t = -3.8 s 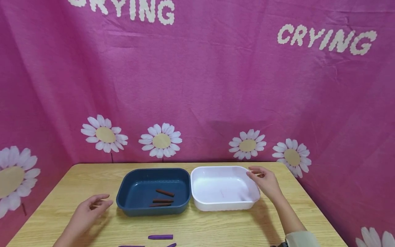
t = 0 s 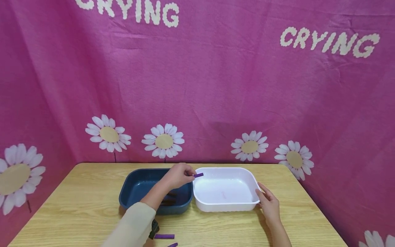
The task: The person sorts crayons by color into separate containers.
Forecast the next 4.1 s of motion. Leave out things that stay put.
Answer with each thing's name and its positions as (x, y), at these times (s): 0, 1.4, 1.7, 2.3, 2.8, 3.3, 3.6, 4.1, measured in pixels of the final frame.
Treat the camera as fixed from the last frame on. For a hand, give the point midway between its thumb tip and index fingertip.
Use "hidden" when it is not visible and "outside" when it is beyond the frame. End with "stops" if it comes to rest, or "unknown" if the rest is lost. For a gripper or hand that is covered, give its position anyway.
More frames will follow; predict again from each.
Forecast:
purple crayon: (196, 176) (214, 176) (212, 188) stops
left hand: (198, 175) (215, 175) (217, 176) (217, 176) (213, 177) (207, 181) (202, 183) (191, 189)

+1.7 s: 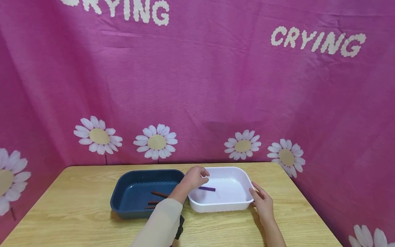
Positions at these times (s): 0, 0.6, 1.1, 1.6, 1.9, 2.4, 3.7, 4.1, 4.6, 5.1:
left hand: (211, 176) (211, 176) (207, 177) (200, 181) (195, 184) (184, 190) (162, 221) (160, 231) (159, 234) (160, 236)

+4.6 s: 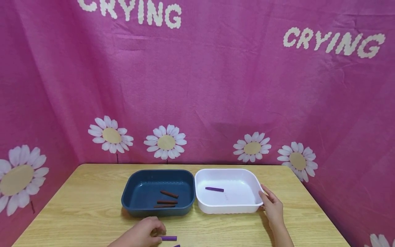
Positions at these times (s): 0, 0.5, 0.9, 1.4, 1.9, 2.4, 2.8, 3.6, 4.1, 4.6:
purple crayon: (167, 238) (167, 238) (166, 234) (168, 230) (170, 223) (174, 214) (179, 205) (188, 194) (194, 188) (198, 185)
left hand: (168, 233) (168, 235) (168, 233) (169, 229) (171, 220) (176, 212) (181, 203) (188, 192) (193, 188) (198, 184)

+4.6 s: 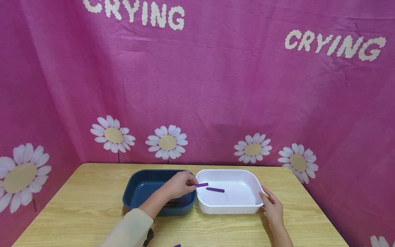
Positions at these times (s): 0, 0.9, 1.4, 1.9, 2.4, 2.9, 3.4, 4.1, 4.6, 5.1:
purple crayon: (199, 185) (209, 183) (216, 186) (223, 189) (220, 198) stops
left hand: (199, 184) (208, 182) (214, 185) (220, 188) (222, 189) (222, 187) (220, 184) (214, 180) (211, 180) (206, 182)

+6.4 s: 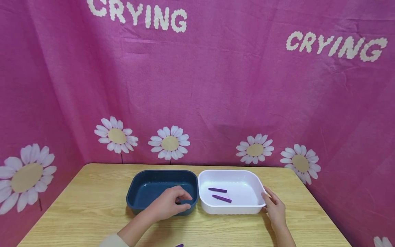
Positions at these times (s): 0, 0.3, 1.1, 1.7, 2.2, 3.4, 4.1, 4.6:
purple crayon: (180, 246) (180, 246) (180, 246) (180, 246) hidden (177, 214) (189, 202) (198, 196)
left hand: (194, 200) (190, 208) (172, 235) (171, 246) unknown

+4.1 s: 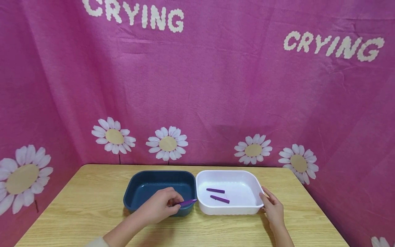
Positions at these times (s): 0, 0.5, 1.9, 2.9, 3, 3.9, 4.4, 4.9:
purple crayon: (186, 203) (196, 197) (219, 189) (227, 204) stops
left hand: (185, 202) (193, 196) (216, 188) (227, 192) (226, 192) (223, 190) (217, 190) (209, 193)

